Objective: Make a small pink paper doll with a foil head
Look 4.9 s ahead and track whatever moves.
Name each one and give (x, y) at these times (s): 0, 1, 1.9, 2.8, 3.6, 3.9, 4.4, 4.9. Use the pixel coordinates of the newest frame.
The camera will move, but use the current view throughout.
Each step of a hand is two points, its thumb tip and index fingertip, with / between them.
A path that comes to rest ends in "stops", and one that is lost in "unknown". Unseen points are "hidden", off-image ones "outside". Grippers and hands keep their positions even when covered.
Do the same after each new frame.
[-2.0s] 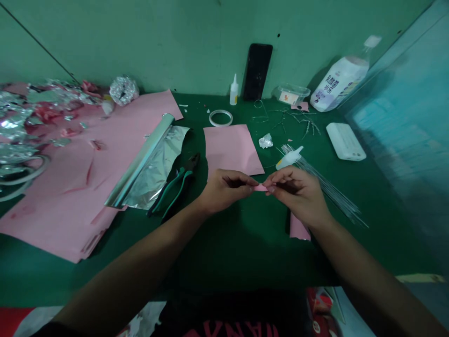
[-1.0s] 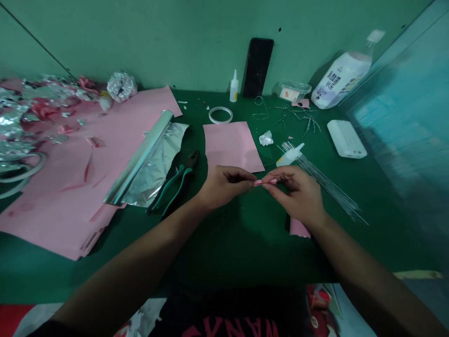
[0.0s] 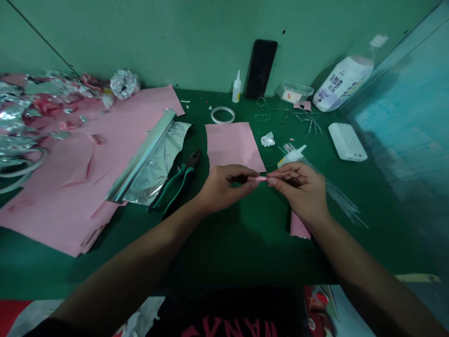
small rolled pink paper tube: (260, 179) (267, 180) (264, 174) (264, 175) (258, 178) (257, 174) (257, 182) (248, 168)
left hand: (258, 184)/(261, 179) (261, 181)/(260, 179) (258, 176)/(256, 170) (257, 175)/(255, 170) (258, 177)/(255, 163) (262, 183)/(257, 159) (262, 186)/(266, 167) (249, 168)/(240, 149)
right hand: (268, 180)/(276, 173) (263, 183)/(266, 178) (268, 177)/(272, 171) (267, 179)/(270, 169) (260, 182)/(258, 178) (262, 181)/(260, 177) (260, 184)/(257, 180) (275, 173)/(271, 178)

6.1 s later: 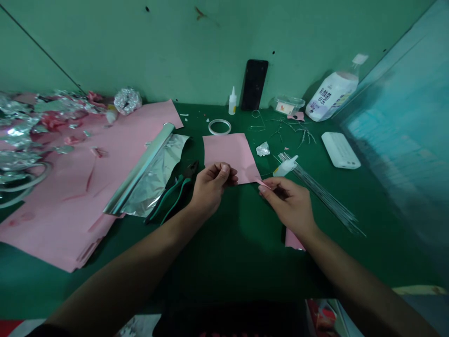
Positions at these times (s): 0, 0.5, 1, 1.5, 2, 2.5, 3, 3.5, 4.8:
small rolled pink paper tube: (267, 187) (266, 183) (274, 172) (274, 171) (273, 171) (274, 168) (278, 166) stops
left hand: (231, 166)/(230, 172) (235, 169)/(232, 185) (232, 224)/(242, 212) (271, 248)/(264, 219) (259, 236)/(266, 218) (257, 233)/(271, 220) (257, 234)/(274, 227) (254, 231)/(269, 223) (224, 245)/(225, 223)
right hand: (262, 188)/(261, 185) (264, 186)/(264, 183) (276, 179)/(277, 175) (277, 177)/(277, 174) (276, 178)/(276, 174) (278, 175)/(278, 172) (282, 173)/(281, 170) stops

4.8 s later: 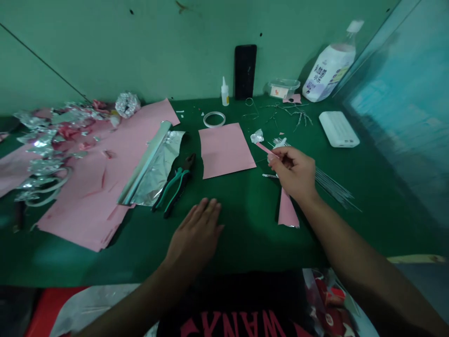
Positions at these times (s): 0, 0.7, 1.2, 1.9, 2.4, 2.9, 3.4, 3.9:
small rolled pink paper tube: (267, 151) (264, 152) (267, 148) (267, 149) (268, 147) (269, 147) (261, 155) (259, 157)
right hand: (270, 157)/(269, 155) (267, 158)/(267, 156) (269, 157)/(270, 155) (271, 155)/(271, 153) (272, 153)/(272, 152) (273, 152)/(272, 151) (264, 160)/(264, 158) (262, 163)/(262, 160)

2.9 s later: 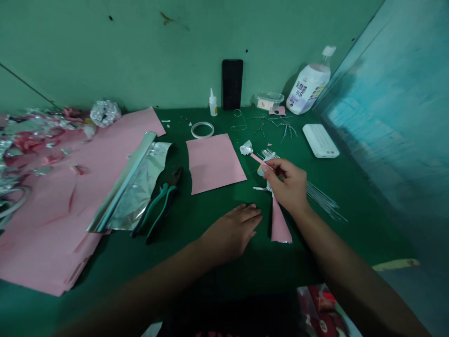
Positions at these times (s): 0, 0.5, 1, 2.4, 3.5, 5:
small rolled pink paper tube: (260, 161) (252, 170) (250, 172) (219, 184) (217, 185) (219, 192)
pink paper cone doll with foil head: (279, 219) (279, 219) (279, 219) (279, 219) (257, 209) (253, 216)
left hand: (253, 229)/(264, 220) (233, 189)/(235, 192) (231, 193)/(237, 191) (220, 182)/(225, 186) (224, 185)/(216, 179) (234, 194)/(227, 192)
right hand: (264, 167)/(263, 165) (256, 175)/(255, 173) (254, 178)/(254, 175) (266, 180)/(261, 183) (251, 187)/(261, 188) (246, 196)/(256, 198)

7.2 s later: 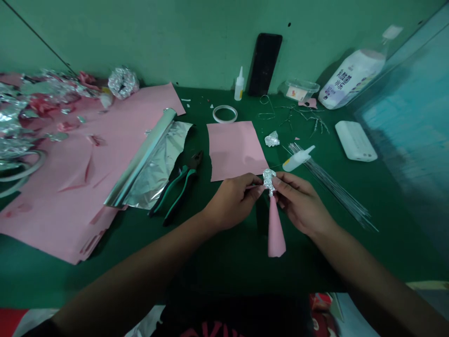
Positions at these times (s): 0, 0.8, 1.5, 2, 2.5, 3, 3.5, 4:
small rolled pink paper tube: (255, 187) (255, 188) (245, 182) (245, 179) (253, 173) (251, 177) (249, 173) (241, 162)
pink paper cone doll with foil head: (274, 220) (272, 221) (287, 211) (280, 216) (253, 207) (250, 211) (247, 208) (268, 190)
left hand: (262, 188)/(270, 188) (263, 190)/(269, 191) (257, 182)/(257, 184) (258, 180)/(258, 183) (253, 172)/(258, 168) (246, 170)/(254, 173) (240, 162)/(250, 168) (264, 169)/(268, 168)
right hand: (271, 179)/(267, 183) (269, 180)/(265, 181) (273, 178)/(267, 176) (273, 181)/(268, 178) (273, 184)/(270, 181) (269, 186)/(266, 185) (269, 186)/(267, 185) (281, 173)/(276, 165)

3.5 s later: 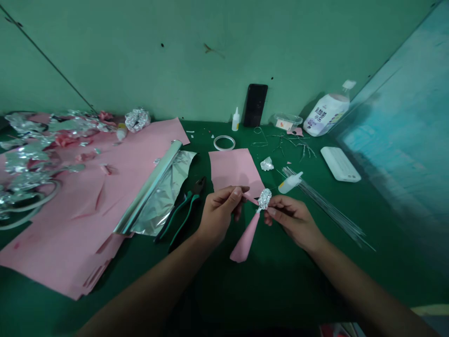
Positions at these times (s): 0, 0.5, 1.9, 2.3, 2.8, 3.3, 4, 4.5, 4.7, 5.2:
small rolled pink paper tube: (250, 198) (242, 190) (345, 235) (339, 213) (360, 206) (363, 197) (369, 195) (349, 191) (295, 192) (249, 208)
pink paper cone doll with foil head: (250, 231) (266, 215) (352, 290) (301, 260) (318, 254) (326, 253) (327, 244) (313, 239) (267, 233) (244, 244)
left hand: (241, 189)/(250, 194) (262, 197)/(266, 195) (347, 309)/(320, 318) (351, 296)/(347, 235) (340, 287)/(307, 260) (343, 275)/(298, 274) (337, 264)/(295, 265) (321, 255)/(285, 257) (253, 193)/(253, 189) (198, 167)/(198, 170)
right hand: (268, 210)/(266, 208) (277, 199)/(272, 192) (420, 336)/(359, 281) (378, 283)/(357, 240) (407, 281)/(387, 230) (412, 269)/(395, 218) (423, 262)/(398, 207) (391, 245)/(382, 194) (315, 215)/(306, 190) (287, 198)/(287, 194)

